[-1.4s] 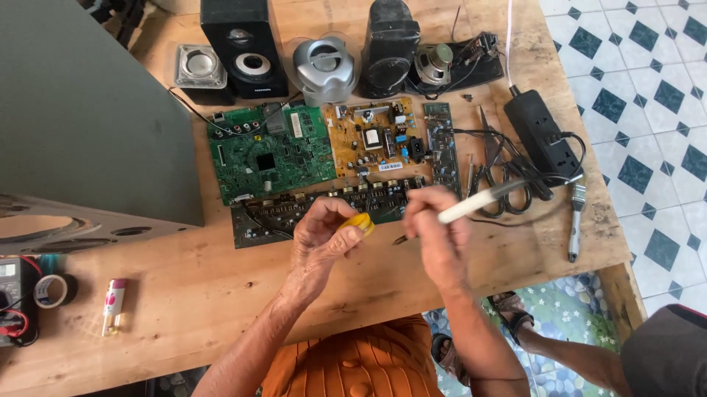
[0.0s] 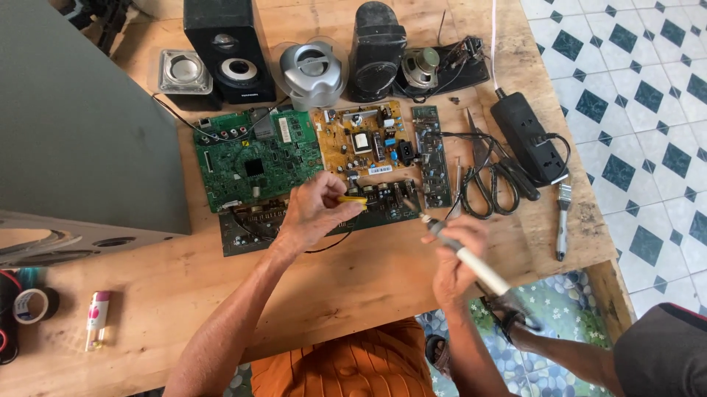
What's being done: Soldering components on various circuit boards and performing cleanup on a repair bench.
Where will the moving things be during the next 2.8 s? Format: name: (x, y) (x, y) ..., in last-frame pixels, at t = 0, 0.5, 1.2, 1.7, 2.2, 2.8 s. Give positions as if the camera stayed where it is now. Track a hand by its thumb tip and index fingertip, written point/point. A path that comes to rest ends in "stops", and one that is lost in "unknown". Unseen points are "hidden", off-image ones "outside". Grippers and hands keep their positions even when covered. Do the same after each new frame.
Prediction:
white-handled soldering iron: (471, 260) (430, 270) stops
left hand: (362, 206)/(343, 193) (368, 205)/(349, 189) (376, 204)/(353, 189) stops
right hand: (447, 244)/(444, 229) (399, 252)/(406, 237) stops

